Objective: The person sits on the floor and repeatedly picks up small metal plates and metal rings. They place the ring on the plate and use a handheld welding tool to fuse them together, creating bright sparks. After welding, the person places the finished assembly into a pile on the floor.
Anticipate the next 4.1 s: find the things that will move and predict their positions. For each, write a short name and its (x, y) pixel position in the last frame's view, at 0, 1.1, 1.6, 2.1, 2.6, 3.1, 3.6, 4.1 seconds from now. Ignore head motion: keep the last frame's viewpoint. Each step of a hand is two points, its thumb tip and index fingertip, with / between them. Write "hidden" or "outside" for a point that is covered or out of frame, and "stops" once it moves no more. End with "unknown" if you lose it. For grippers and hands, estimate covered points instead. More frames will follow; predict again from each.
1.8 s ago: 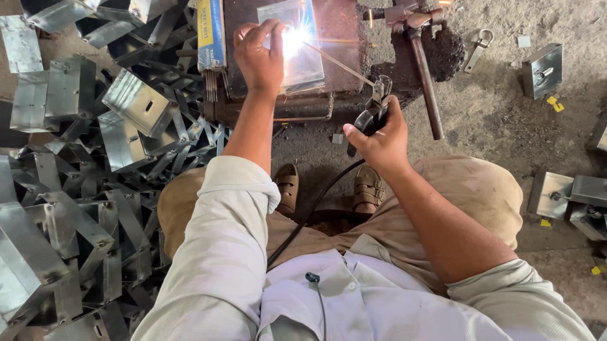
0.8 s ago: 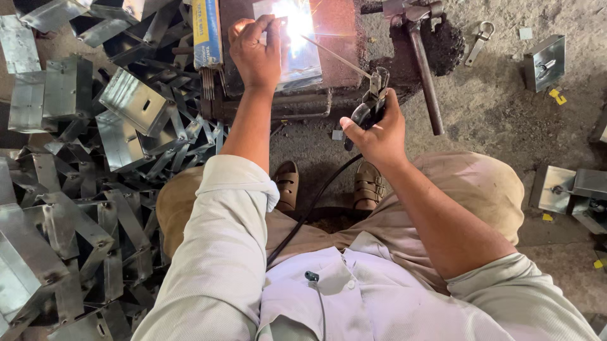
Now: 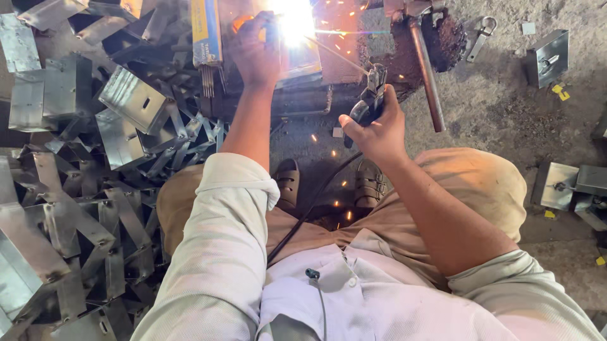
galvanized metal box with ring: (292, 38) (276, 45) (254, 54) (282, 67) (298, 72) (294, 61) (295, 56) (297, 55)
welding electrode holder with cable: (367, 102) (410, 93) (424, 108) (432, 116) (413, 111) (388, 100) (391, 96) (392, 96)
left hand: (275, 21)/(271, 17) (302, 73)/(246, 57) (239, 80)/(240, 71) (250, 110)/(297, 100) (263, 111)/(249, 45) (261, 108)/(246, 42) (261, 102)/(247, 37) (263, 102)/(247, 36)
right hand: (344, 118)/(367, 101) (382, 97)/(407, 80) (404, 104)/(426, 89) (413, 113)/(442, 94) (393, 119)/(411, 97) (370, 110)/(383, 88) (373, 106)/(386, 87) (372, 106)/(386, 81)

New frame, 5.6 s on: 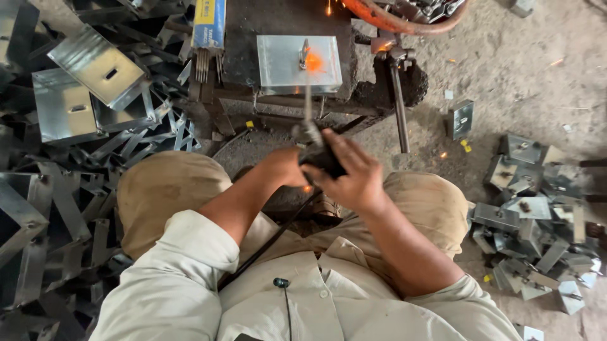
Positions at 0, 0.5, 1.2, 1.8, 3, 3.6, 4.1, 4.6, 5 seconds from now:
galvanized metal box with ring: (298, 63) (298, 63) (298, 63) (298, 63) (298, 63) (297, 58) (301, 75) outside hidden
welding electrode holder with cable: (319, 153) (266, 141) (250, 134) (251, 135) (434, 92) (451, 215) (444, 221) (454, 216) (454, 216)
right hand: (307, 166)/(328, 128) (271, 153)/(286, 113) (269, 151)/(279, 112) (270, 149)/(280, 112) (472, 87)/(446, 76) (446, 213)/(436, 208) (432, 220)/(424, 231) (437, 227)/(429, 235) (491, 185)/(478, 191)

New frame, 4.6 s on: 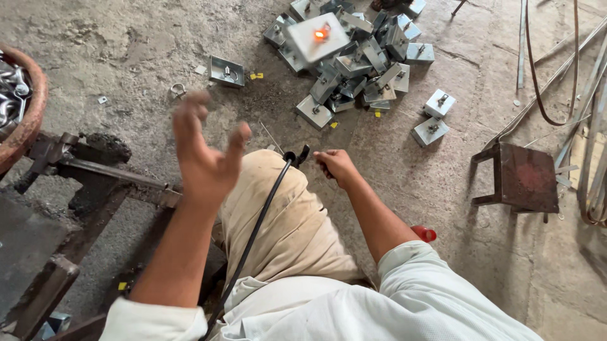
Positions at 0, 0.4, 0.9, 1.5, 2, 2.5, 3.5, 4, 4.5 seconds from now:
galvanized metal box with slot: hidden hidden hidden outside outside (26, 280) (54, 290) stops
steel ring with hinge tab: hidden hidden hidden hidden hidden hidden outside outside (18, 281)
ball-peen hammer with metal handle: (102, 170) (102, 170) (102, 170) (102, 170) (102, 170) (102, 170) (102, 170) (104, 158) (102, 160)
left hand: (242, 130)/(201, 100) (120, 298)/(92, 289) outside outside outside (79, 244)/(79, 263) outside outside outside
right hand: (316, 152)/(320, 163) (277, 107)/(279, 120) (107, 166)/(116, 171) (88, 219)/(98, 220) (115, 224)/(122, 226) (113, 237)/(117, 235) (76, 223)/(80, 187) (125, 174)/(120, 142) (135, 182)/(133, 166)

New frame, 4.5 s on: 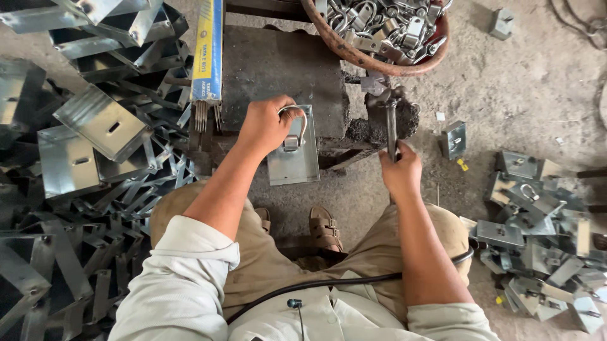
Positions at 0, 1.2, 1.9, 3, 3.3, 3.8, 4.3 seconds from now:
welding electrode holder with cable: (473, 246) (473, 246) (473, 246) (473, 246) (473, 246) (473, 246) (458, 266)
galvanized metal box with slot: (293, 149) (293, 149) (293, 149) (304, 106) (287, 112) stops
steel ring with hinge tab: (293, 129) (294, 126) (291, 133) (318, 100) (282, 102) stops
ball-peen hammer with metal handle: (391, 125) (568, 252) (381, 170) (370, 156) (390, 150) (390, 145) (390, 145)
left hand: (299, 109)/(293, 108) (299, 107)/(294, 107) (287, 118)/(285, 106) (284, 86)/(281, 86) (286, 150)/(280, 139) (281, 105)/(275, 95) (282, 100)/(280, 94)
right hand: (383, 153)/(390, 144) (394, 182)/(405, 168) (369, 200)/(370, 189) (367, 179)/(375, 161) (388, 172)/(391, 153) (411, 177)/(421, 163) (452, 248)/(437, 252)

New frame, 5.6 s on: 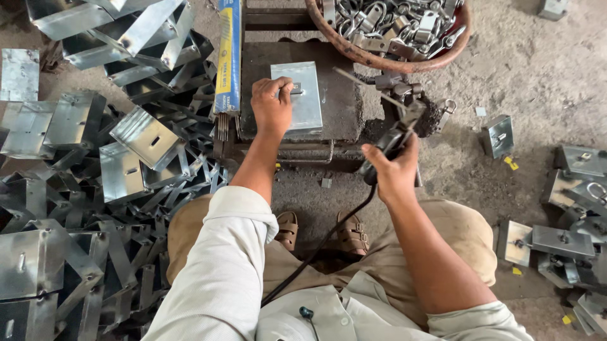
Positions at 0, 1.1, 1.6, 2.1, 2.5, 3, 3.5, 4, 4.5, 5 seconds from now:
welding electrode holder with cable: (391, 144) (365, 138) (366, 132) (358, 136) (357, 135) (374, 130) (379, 134) (399, 140) (423, 145) (421, 146)
galvanized metal box with slot: (297, 96) (297, 95) (299, 91) (299, 90) (299, 90) (299, 92) (300, 97) (304, 105) (304, 117) (312, 116)
steel ring with hinge tab: (295, 89) (299, 86) hidden hidden hidden (301, 85) (302, 88) (309, 100) (309, 107) (315, 104)
left hand: (290, 86)/(289, 82) (289, 84)/(288, 81) (287, 84)/(282, 77) (288, 80)/(288, 79) (286, 81)/(285, 77) (289, 81)/(287, 78) (286, 84)/(285, 80) (333, 137)/(282, 109) (266, 150)/(318, 144) (271, 151)/(319, 137)
right hand: (368, 147)/(393, 136) (338, 151)/(364, 132) (339, 149)/(360, 132) (334, 152)/(359, 129) (334, 153)/(360, 127) (345, 144)/(372, 125) (348, 146)/(375, 124) (370, 145)/(401, 124) (395, 141)/(420, 124) (397, 143)/(419, 127)

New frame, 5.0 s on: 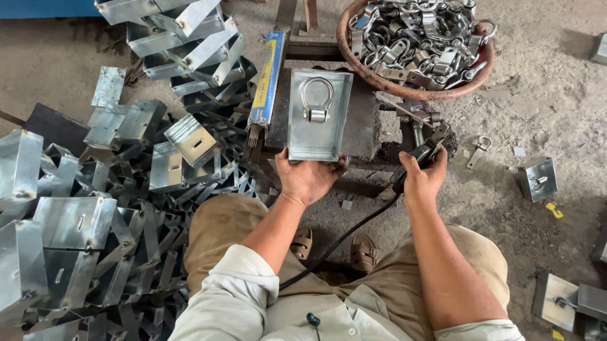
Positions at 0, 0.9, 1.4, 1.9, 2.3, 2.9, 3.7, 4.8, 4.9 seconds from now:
welding electrode holder with cable: (421, 154) (395, 147) (385, 149) (386, 148) (386, 147) (386, 150) (349, 168) (302, 172) (302, 172)
steel ring with hinge tab: (317, 99) (331, 114) hidden hidden hidden hidden (307, 110) hidden hidden
left hand: (284, 146)/(329, 140) (294, 149)/(295, 101) (295, 145)/(294, 100) (295, 145)/(293, 98) (297, 147)/(294, 99) (296, 145)/(294, 97) (332, 223)/(335, 194) (341, 229)/(350, 210) (342, 228)/(351, 214)
right hand: (404, 154)/(426, 141) (376, 154)/(403, 135) (367, 157)/(391, 138) (367, 156)/(388, 139) (367, 155)/(388, 137) (372, 154)/(383, 143) (333, 176)/(356, 148) (298, 183)/(302, 155) (297, 182)/(302, 155)

